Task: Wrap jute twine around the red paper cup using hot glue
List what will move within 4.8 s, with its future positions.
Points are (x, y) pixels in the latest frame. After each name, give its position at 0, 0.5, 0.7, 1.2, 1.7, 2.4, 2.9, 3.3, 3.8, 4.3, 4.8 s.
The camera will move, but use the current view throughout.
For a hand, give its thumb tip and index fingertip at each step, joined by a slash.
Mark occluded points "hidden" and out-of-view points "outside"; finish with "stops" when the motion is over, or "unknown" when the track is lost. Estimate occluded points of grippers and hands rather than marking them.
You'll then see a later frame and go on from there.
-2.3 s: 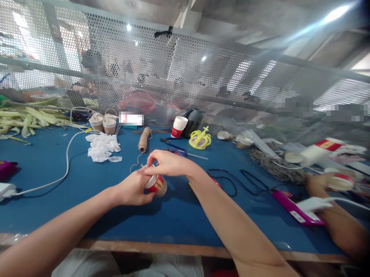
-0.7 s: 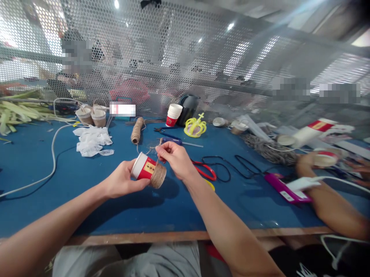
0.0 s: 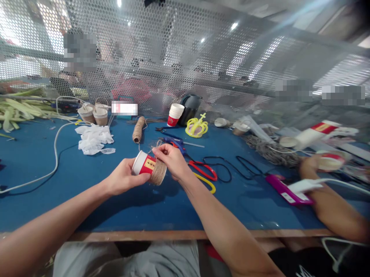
red paper cup wrapped with twine: (149, 168) (148, 167) (148, 168) (148, 166) (144, 156) (144, 162) (146, 168) stops
left hand: (154, 176)/(150, 172) (153, 173)/(150, 170) (153, 173)/(151, 171) (149, 175)/(147, 171) (143, 166)/(148, 167) (149, 169)/(143, 172) (150, 174)/(141, 178) (149, 174)/(144, 175) (149, 176)/(143, 178) (148, 177)/(142, 179) (147, 175)/(140, 177)
right hand: (152, 148)/(156, 152) (152, 149)/(156, 152) (151, 149)/(156, 153) (152, 147)/(157, 153) (160, 143)/(149, 152) (152, 154)/(145, 150) (153, 153)/(153, 156) (156, 152)/(157, 155) (153, 154)/(153, 157) (152, 157)/(154, 159) (156, 153)/(156, 155)

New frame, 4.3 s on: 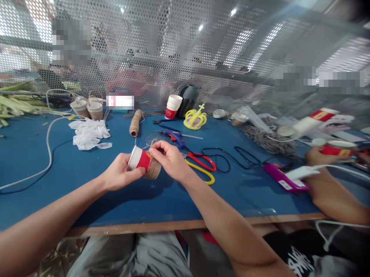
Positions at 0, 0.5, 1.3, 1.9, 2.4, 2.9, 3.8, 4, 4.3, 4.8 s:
red paper cup wrapped with twine: (145, 162) (143, 160) (144, 162) (141, 155) (140, 155) (141, 155) (138, 158) (139, 160) (141, 164) (140, 160)
jute twine strand: (150, 148) (151, 149) (149, 149) (146, 147) (146, 146) (146, 146) (143, 146) (141, 146) (138, 149) (136, 143)
left hand: (146, 170)/(140, 172) (145, 168)/(138, 171) (146, 170)/(138, 172) (144, 165)/(144, 163) (144, 164)/(147, 164) (143, 165)/(145, 164) (143, 153)/(144, 157) (147, 159)/(146, 161) (148, 160)/(144, 165) (142, 154)/(141, 159)
right hand: (150, 149)/(152, 152) (153, 145)/(154, 148) (149, 150)/(150, 153) (149, 152)/(150, 149) (149, 155)/(149, 150) (149, 156)/(148, 150) (146, 162)/(142, 150) (146, 157)/(140, 151) (146, 154)/(136, 155) (173, 126)/(169, 130)

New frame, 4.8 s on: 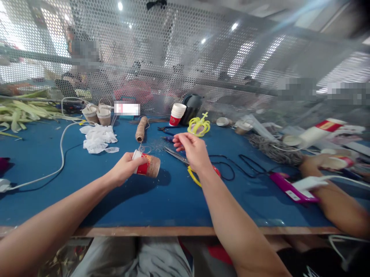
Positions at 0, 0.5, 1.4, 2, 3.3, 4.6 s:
blue hot glue gun: (171, 139) (178, 142) (176, 154) (172, 157) (173, 159) (173, 160)
right hand: (179, 134)/(174, 137) (181, 146)/(183, 145) (172, 163)/(174, 168) (169, 167)/(174, 174) (172, 170)/(174, 175) (172, 170)/(173, 176)

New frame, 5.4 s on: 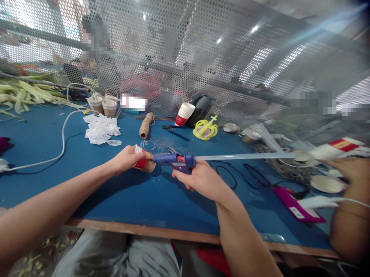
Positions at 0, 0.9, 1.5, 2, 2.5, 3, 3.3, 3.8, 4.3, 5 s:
left hand: (150, 156)/(147, 161) (148, 156)/(149, 161) (149, 155)/(144, 161) (149, 156)/(141, 162) stops

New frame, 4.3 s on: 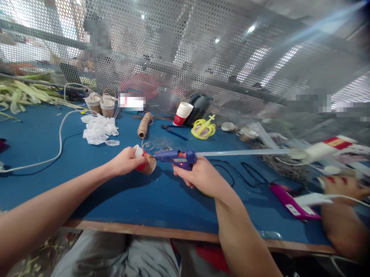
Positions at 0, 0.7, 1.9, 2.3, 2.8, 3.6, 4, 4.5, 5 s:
blue hot glue gun: (178, 157) (179, 158) (179, 159) (177, 156) (175, 160) (187, 138) (176, 137) (182, 143) (182, 143)
jute twine strand: (147, 145) (147, 145) (147, 145) (147, 145) (147, 145) (147, 145) (147, 145) (148, 149) (159, 148)
left hand: (147, 158)/(137, 164) (147, 158)/(138, 164) (147, 158)/(137, 164) (147, 158)/(139, 164) (146, 155)/(142, 162) (147, 154)/(139, 161) (149, 161)/(139, 167) (149, 165)/(140, 168) (150, 154)/(146, 160)
right hand: (174, 167)/(177, 174) (175, 169)/(178, 177) (175, 169)/(178, 177) (173, 167)/(176, 174) (172, 171)/(175, 178) (181, 143)/(183, 147) (176, 137)/(178, 145) (147, 149)/(146, 154) (159, 145)/(161, 146)

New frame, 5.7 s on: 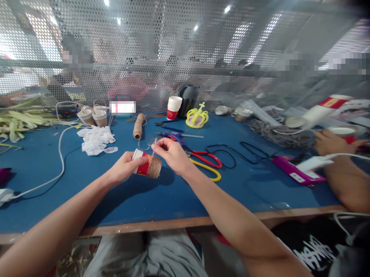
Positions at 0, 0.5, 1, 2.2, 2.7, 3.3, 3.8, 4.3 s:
red paper cup wrapped with twine: (147, 165) (148, 166) (148, 166) (141, 154) (141, 155) (142, 155) (153, 165) (152, 164)
jute twine strand: (154, 149) (153, 149) (153, 149) (143, 143) (143, 144) (145, 146) (151, 148) (151, 147)
left hand: (149, 158)/(144, 165) (149, 160)/(142, 167) (150, 160)/(143, 168) (143, 147)/(148, 150) (145, 148)/(149, 151) (144, 147)/(148, 153) (154, 168)/(144, 177) (153, 162)/(153, 165)
right hand: (152, 145)/(156, 149) (151, 147)/(155, 152) (151, 148)/(155, 152) (148, 156)/(153, 150) (149, 156)/(154, 152) (149, 150)/(154, 147) stops

